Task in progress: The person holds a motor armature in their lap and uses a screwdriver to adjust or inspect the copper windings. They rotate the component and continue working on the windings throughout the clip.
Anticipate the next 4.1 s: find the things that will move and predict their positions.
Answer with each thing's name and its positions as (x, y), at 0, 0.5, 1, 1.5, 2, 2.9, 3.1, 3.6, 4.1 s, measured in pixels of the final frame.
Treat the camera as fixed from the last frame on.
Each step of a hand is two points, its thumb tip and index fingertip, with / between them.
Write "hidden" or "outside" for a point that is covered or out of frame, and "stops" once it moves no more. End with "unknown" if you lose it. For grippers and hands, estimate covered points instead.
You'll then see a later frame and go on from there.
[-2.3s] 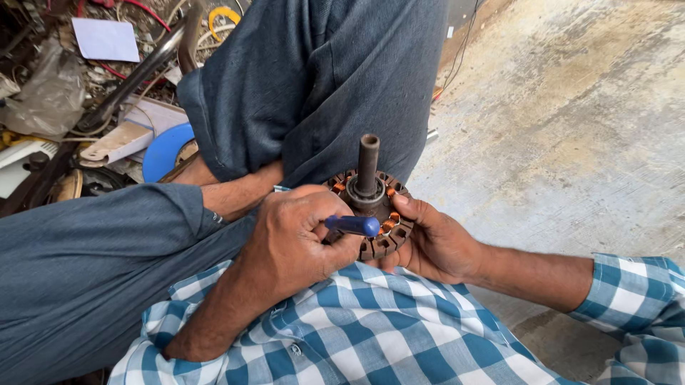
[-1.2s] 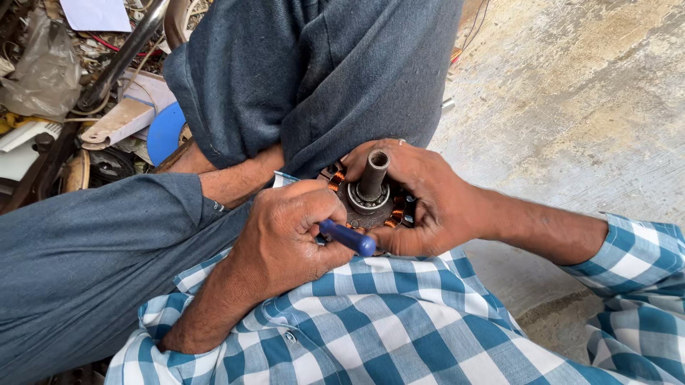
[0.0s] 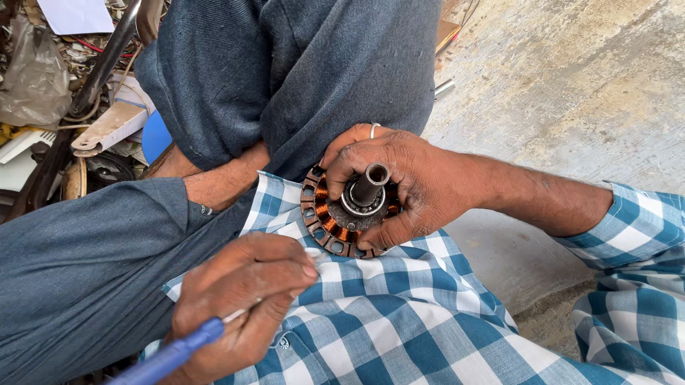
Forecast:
motor armature with copper windings and shaft: (356, 207) (358, 201) (355, 220) (340, 200) (343, 199) (338, 201) (331, 203) (328, 195) (322, 200)
blue-handled screwdriver: (217, 326) (269, 330) (214, 358) (226, 322) (242, 318) (239, 245) (223, 254) (202, 253) (189, 223)
left hand: (305, 279)/(308, 273) (337, 283)/(340, 277) (313, 281)/(304, 285) (311, 272)/(302, 264) (321, 263)/(313, 259) (315, 231)/(308, 225) (306, 235)/(299, 231) (290, 240)/(281, 234) (274, 227)/(266, 221)
right hand: (364, 254)/(335, 201) (339, 217)/(346, 195) (318, 188)/(338, 195) (285, 149)/(334, 165) (288, 156)/(334, 169) (277, 161)/(323, 165) (267, 167)/(311, 164) (300, 223)/(300, 152) (346, 262)/(321, 229)

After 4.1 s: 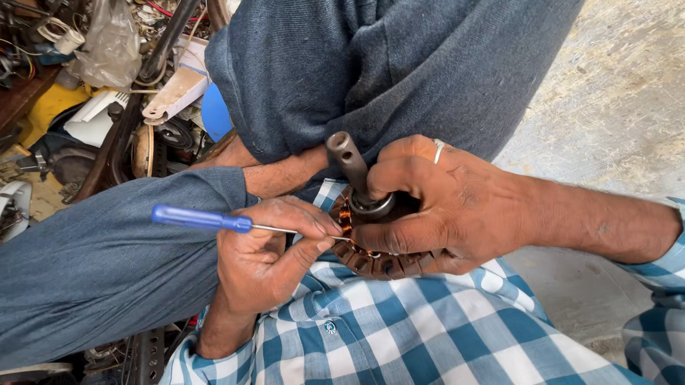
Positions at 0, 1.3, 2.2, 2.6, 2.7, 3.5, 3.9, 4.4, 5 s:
motor armature with copper windings and shaft: (377, 216) (396, 218) (398, 222) (395, 223) (394, 225) (392, 229) (391, 231) (391, 229) (399, 221)
blue-handled screwdriver: (245, 225) (259, 275) (282, 311) (281, 309) (284, 313) (322, 329) (339, 353) (297, 342) (287, 331)
left hand: (325, 236)/(318, 230) (342, 261)/(331, 261) (358, 279)/(349, 276) (357, 277)/(350, 274) (357, 279)/(351, 276) (365, 281)/(365, 270) (361, 299)/(363, 281) (361, 284)/(350, 281) (363, 278)/(352, 276)
right hand: (393, 282)/(373, 251) (426, 262)/(372, 249) (398, 272)/(369, 251) (395, 276)/(363, 256) (389, 273)/(362, 252) (391, 270)/(363, 260) (385, 272)/(360, 257) (389, 275)/(357, 256) (400, 267)/(373, 251)

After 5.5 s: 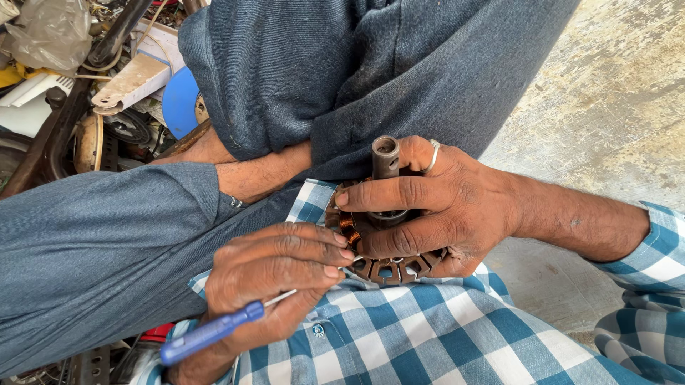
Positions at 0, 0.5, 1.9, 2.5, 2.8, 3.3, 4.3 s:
motor armature with copper windings and shaft: (386, 221) (392, 219) (398, 216) (386, 224) (383, 224) (376, 229) (371, 231)
blue-handled screwdriver: (256, 310) (250, 306) (253, 290) (242, 309) (244, 315) (248, 335) (260, 343)
left hand: (345, 277)/(334, 272) (345, 276)/(332, 276) (347, 278)/(330, 275) (338, 282)/(327, 279) (334, 284)/(328, 279) (339, 289)/(328, 289) (338, 289)/(327, 288)
right hand: (396, 272)/(366, 253) (398, 272)/(379, 252) (397, 263)/(380, 247) (376, 272)/(365, 255) (369, 272)/(358, 256) (363, 274)/(343, 261) (364, 279)/(335, 262)

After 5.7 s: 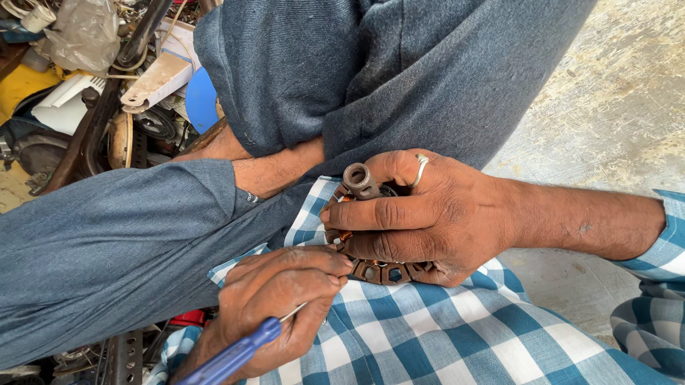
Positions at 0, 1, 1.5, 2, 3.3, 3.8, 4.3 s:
motor armature with copper windings and shaft: (378, 228) (380, 219) (380, 222) (379, 223) (391, 209) (394, 208) (396, 213)
blue-handled screwdriver: (271, 328) (330, 381) (310, 373) (294, 367) (287, 340) (248, 328) (342, 282)
left hand: (344, 282)/(333, 282) (365, 304)/(357, 297) (354, 297)/(351, 290) (348, 285)/(344, 283) (359, 272)/(344, 282) (336, 272)/(322, 262) (362, 262)/(360, 264)
right hand: (365, 271)/(342, 259) (375, 275)/(349, 249) (369, 276)/(347, 250) (371, 277)/(347, 250) (399, 264)/(371, 232) (411, 251)/(387, 212) (411, 259)/(391, 201)

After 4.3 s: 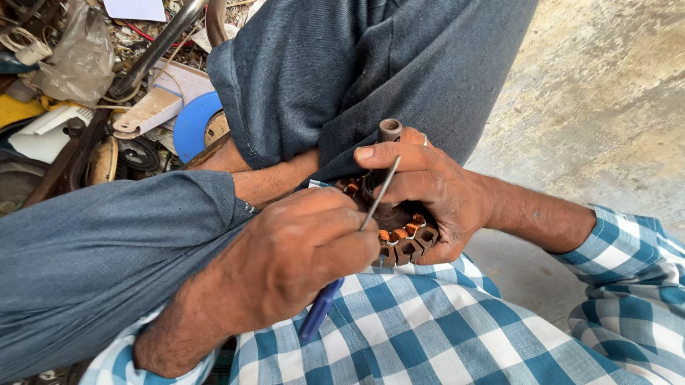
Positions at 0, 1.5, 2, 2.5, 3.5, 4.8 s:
blue-handled screwdriver: (342, 269) (312, 269) (309, 269) (317, 274) (296, 261) (329, 216)
left hand: (360, 250)/(358, 251) (365, 277)/(342, 265) (364, 272)/(348, 263) (361, 275)/(355, 270) (363, 273)/(320, 253) (338, 224)/(327, 233)
right hand: (400, 258)/(382, 197) (398, 252)/(380, 191) (397, 252)/(380, 190) (393, 250)/(379, 191) (398, 254)/(382, 196) (393, 239)/(378, 189)

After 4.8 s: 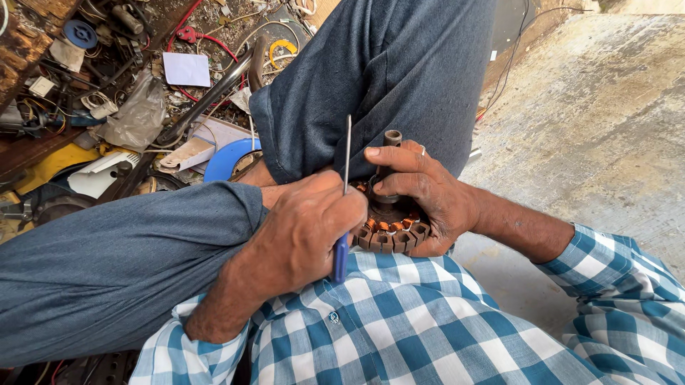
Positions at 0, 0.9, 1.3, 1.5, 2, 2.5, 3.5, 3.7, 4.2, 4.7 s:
motor armature with copper windings and shaft: (387, 212) (393, 194) (383, 186) (342, 185) (283, 159) (278, 189) (291, 201) stops
blue-handled screwdriver: (344, 209) (300, 207) (325, 189) (278, 199) (216, 178) (166, 229) (222, 215) (220, 214) (218, 204) (226, 200)
left hand: (351, 217)/(342, 223) (351, 215)/(318, 211) (371, 198)/(345, 201) (329, 193)/(301, 201) (258, 157)/(229, 168) (181, 220)/(183, 180) (257, 217)/(243, 210) (257, 214)/(240, 209) (252, 209)/(245, 204) (259, 206)/(246, 200)
right hand: (400, 243)/(384, 190) (407, 219)/(397, 163) (391, 214)/(395, 171) (355, 214)/(359, 175) (296, 183)/(284, 146) (302, 209)/(281, 190) (314, 233)/(271, 192) stops

